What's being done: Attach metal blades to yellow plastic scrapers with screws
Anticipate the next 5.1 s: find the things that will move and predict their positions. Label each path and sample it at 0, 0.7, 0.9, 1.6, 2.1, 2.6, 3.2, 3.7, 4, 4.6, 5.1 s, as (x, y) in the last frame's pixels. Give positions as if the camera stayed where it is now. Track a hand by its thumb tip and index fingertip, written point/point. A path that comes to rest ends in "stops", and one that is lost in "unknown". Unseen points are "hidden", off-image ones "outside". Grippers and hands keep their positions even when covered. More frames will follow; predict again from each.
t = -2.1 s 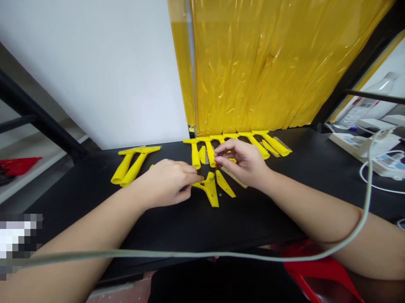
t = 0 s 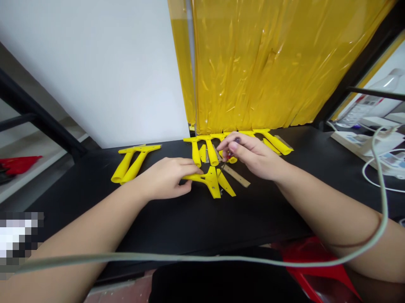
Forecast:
yellow plastic scraper: (202, 178) (204, 179) (203, 179) (203, 179) (203, 179) (202, 179) (203, 173) (205, 179) (205, 177) (179, 153) (259, 154)
small screwdriver: (228, 158) (222, 168) (222, 167) (221, 168) (216, 168) (224, 157) (226, 151) (235, 153) (228, 150) (215, 170) hidden
left hand: (189, 181)/(201, 176) (191, 181)/(203, 178) (191, 182)/(203, 178) (191, 181)/(203, 178) (191, 182)/(202, 179) (190, 182)/(202, 177) (210, 181)/(201, 182) (202, 183)/(197, 186) (203, 182)/(197, 184) (183, 135)/(189, 159) (217, 193)/(217, 192)
right hand: (227, 145)/(219, 152) (218, 155)/(221, 165) (218, 155)/(222, 164) (216, 158)/(219, 165) (217, 169)/(217, 154) (229, 149)/(234, 135) (225, 141)/(234, 134) (227, 139)/(236, 132) (218, 158)/(224, 151) (203, 208)/(203, 178) (283, 131)/(279, 133)

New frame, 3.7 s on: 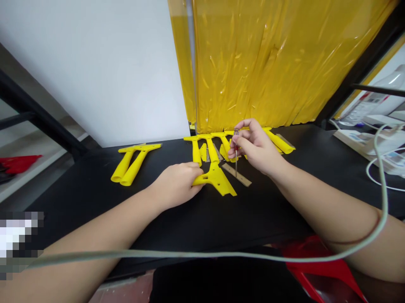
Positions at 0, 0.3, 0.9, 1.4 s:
yellow plastic scraper: (205, 178) (205, 176) (179, 152) (260, 153)
small screwdriver: (236, 151) (229, 148) (216, 169) hidden
left hand: (202, 183)/(197, 185) (203, 181)/(197, 183) (183, 133)/(189, 158) (217, 192)/(217, 191)
right hand: (228, 137)/(237, 130) (218, 157)/(224, 150) (203, 208)/(203, 177) (285, 130)/(281, 132)

